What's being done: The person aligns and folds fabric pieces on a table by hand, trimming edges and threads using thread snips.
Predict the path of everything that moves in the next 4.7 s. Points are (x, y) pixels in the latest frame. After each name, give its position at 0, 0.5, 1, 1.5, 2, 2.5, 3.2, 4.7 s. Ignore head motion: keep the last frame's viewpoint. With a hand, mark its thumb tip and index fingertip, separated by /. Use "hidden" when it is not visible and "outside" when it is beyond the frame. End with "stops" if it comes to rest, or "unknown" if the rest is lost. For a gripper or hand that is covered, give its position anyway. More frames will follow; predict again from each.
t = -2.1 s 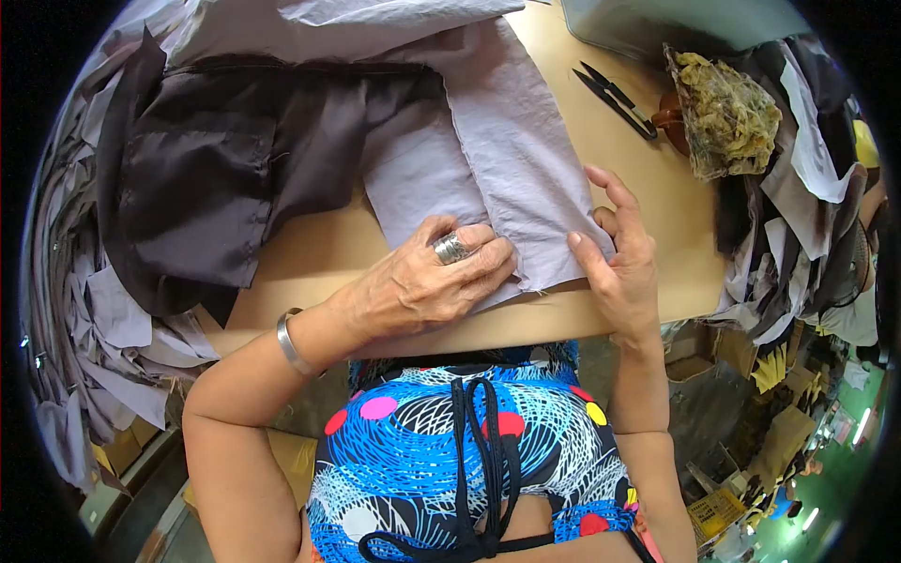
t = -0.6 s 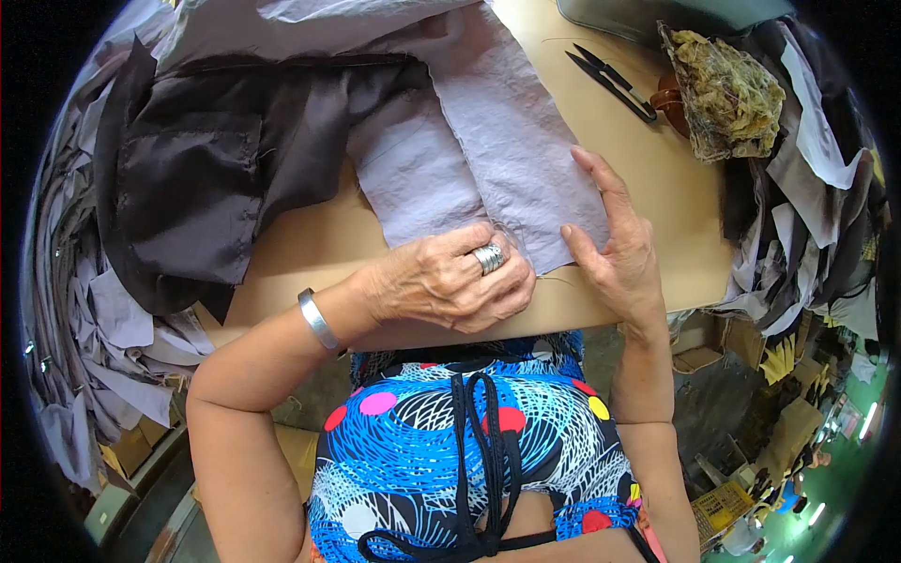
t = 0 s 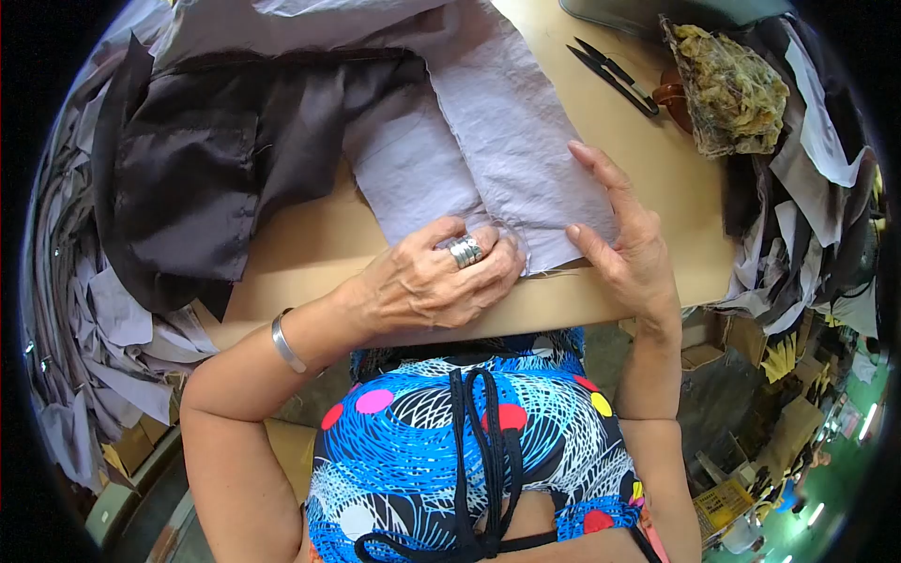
black thread snips: (617, 79) (617, 79) (617, 79) (617, 79) (617, 79) (617, 79) (617, 79) (592, 83)
left hand: (480, 285)/(518, 256) (480, 293)/(521, 265) (470, 285)/(511, 245) (468, 286)/(509, 250) (495, 246)/(516, 223) (467, 259)/(502, 240) (477, 271)/(516, 230) (477, 269)/(519, 236)
right hand: (577, 227)/(577, 145) (577, 225)/(568, 149) (570, 192)/(567, 111) (570, 181)/(561, 107) (559, 182)/(557, 113) (558, 184)/(554, 117) (569, 181)/(557, 120) (604, 118)/(599, 70)

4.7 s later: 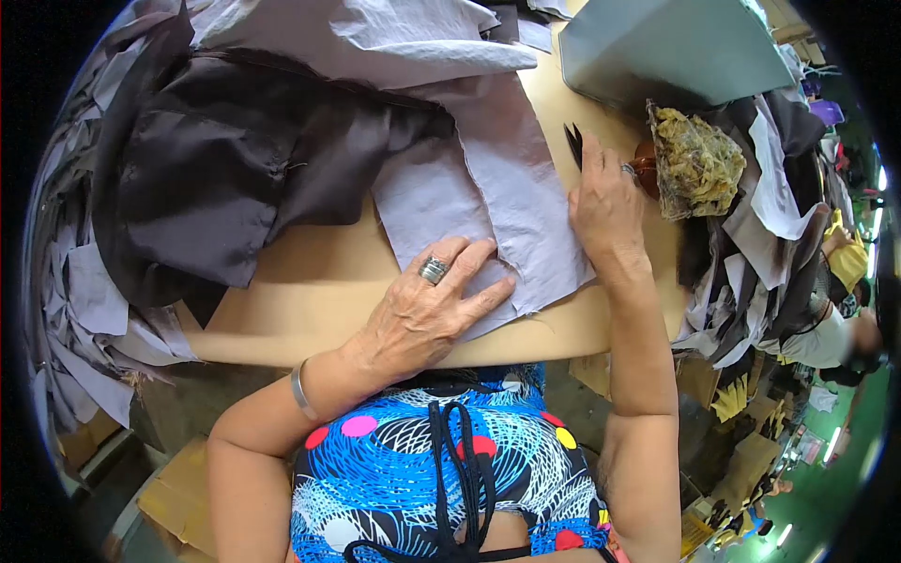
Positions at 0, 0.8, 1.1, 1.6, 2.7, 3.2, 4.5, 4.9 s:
black thread snips: (579, 152) (553, 280) (530, 278) (520, 279) (511, 260) (499, 247) (472, 129) (524, 145)
right hand: (585, 183)/(587, 142) (544, 302)/(547, 255) (546, 297)/(535, 255) (545, 302)/(530, 259) (534, 289)/(522, 238) (525, 275)/(511, 222) (491, 136)/(476, 96) (528, 153)/(526, 115)

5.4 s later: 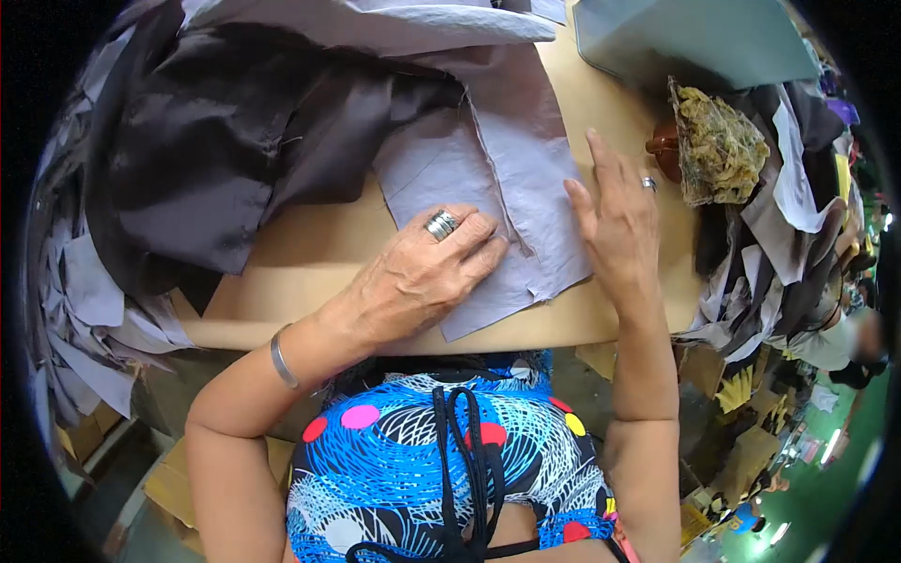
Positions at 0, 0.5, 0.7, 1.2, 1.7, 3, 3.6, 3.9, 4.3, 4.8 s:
black thread snips: (587, 145) (630, 173) stops
left hand: (468, 274)/(501, 243) (468, 266)/(511, 241) (467, 269)/(513, 245) (471, 278)/(519, 259) (477, 273)/(525, 249) (482, 290)/(495, 278) (489, 284)/(499, 270) (487, 289)/(512, 277) (490, 279)/(500, 267) (489, 279)/(505, 273)
right hand: (575, 184)/(593, 130) (575, 175)/(590, 122) (574, 183)/(589, 128) (582, 185)/(568, 134) (573, 189)/(574, 138) (575, 190)/(572, 147) (582, 190)/(578, 148) (578, 191)/(572, 152) stops

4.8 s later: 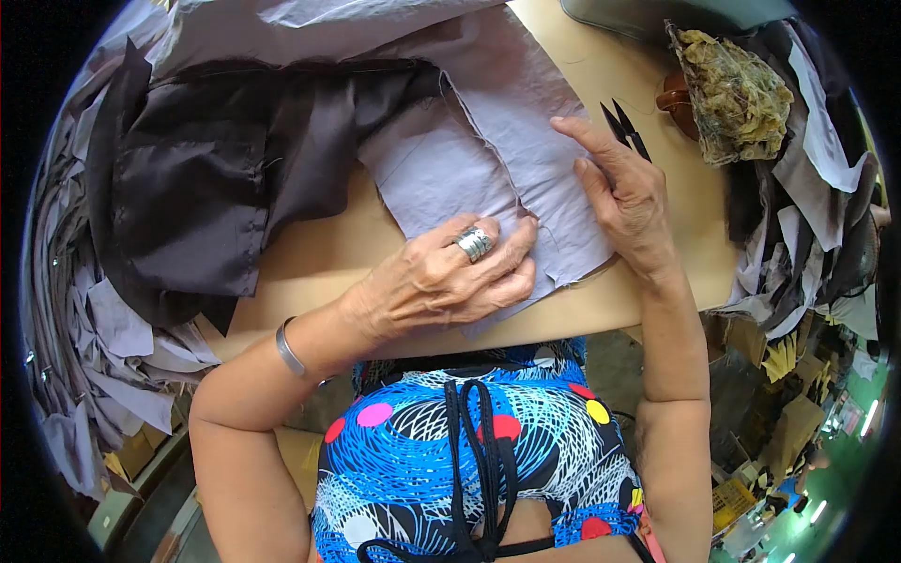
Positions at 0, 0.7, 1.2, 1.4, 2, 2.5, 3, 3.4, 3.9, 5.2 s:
left hand: (494, 270)/(508, 262) (487, 257)/(498, 244) (494, 262)/(508, 254) (497, 273)/(514, 263) (474, 251)/(508, 227) (482, 262)/(508, 242) (480, 258)/(504, 238) (486, 251)/(505, 231) (482, 245)/(502, 228) (495, 260)/(513, 246)
right hand: (581, 161)/(560, 118) (568, 144)/(548, 97) (571, 145)/(545, 105) (570, 143)/(547, 105) (562, 143)/(540, 86) (553, 147)/(549, 75) (558, 145)/(551, 69) (561, 145)/(543, 70) (571, 140)/(547, 76) (569, 146)/(539, 87)

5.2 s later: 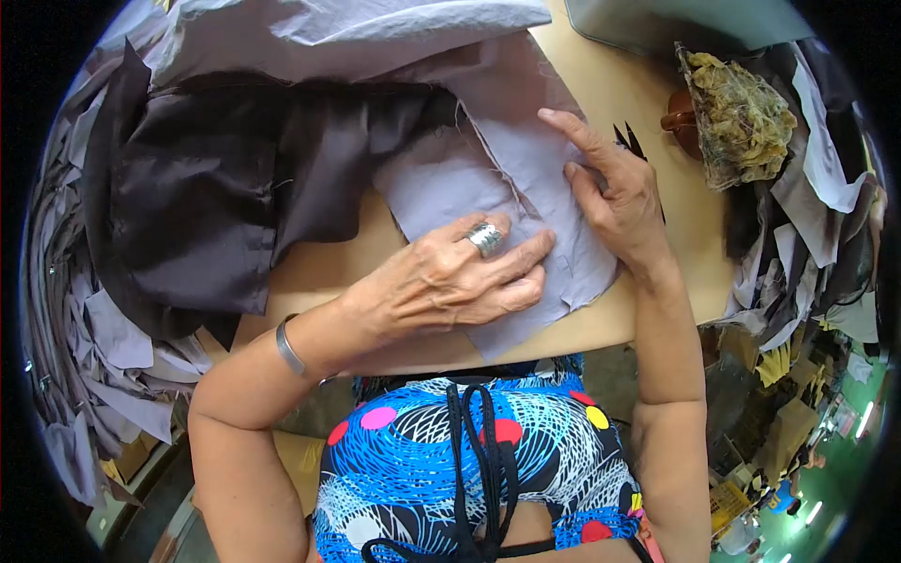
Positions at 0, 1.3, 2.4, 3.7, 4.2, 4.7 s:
left hand: (499, 278)/(518, 266) (489, 260)/(505, 241) (494, 255)/(507, 237) (482, 241)/(500, 229) (474, 231)/(497, 214) (483, 243)/(500, 232)
right hand: (575, 167)/(548, 110) (567, 155)/(543, 96) (571, 138)/(558, 57) (558, 131)/(539, 66) (559, 129)/(542, 56) (560, 135)/(540, 67)

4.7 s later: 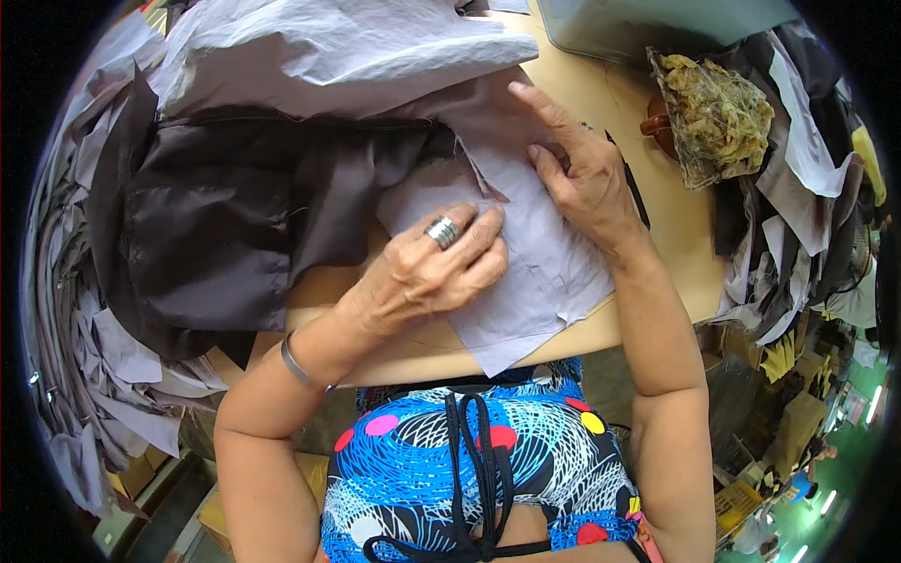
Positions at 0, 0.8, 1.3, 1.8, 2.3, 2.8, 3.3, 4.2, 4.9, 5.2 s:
black thread snips: (632, 183) (617, 171) (532, 223) (509, 191) (535, 144) (589, 135) (634, 187) stops
lavender garment piece with dark lining: (407, 169) (402, 179) (402, 179) (401, 177) (398, 177) (393, 167) (390, 168) (398, 167) (399, 172) (388, 173)
left hand: (472, 257)/(487, 245) (478, 281)/(497, 259) (491, 289)/(507, 262) (488, 290)/(504, 265) (488, 289)/(500, 265) (442, 228)/(477, 208) (452, 243)/(483, 216) (446, 244)/(487, 217) (433, 257)/(481, 227) (448, 249)/(486, 228)
right hand: (540, 150)/(516, 86) (621, 180)/(622, 138) (541, 235)/(538, 214) (513, 207)/(514, 188) (521, 157)/(520, 132) (588, 147)/(590, 114) (526, 149)/(519, 117) (537, 170)/(536, 125) (538, 177)/(536, 138) (544, 165)/(543, 142)

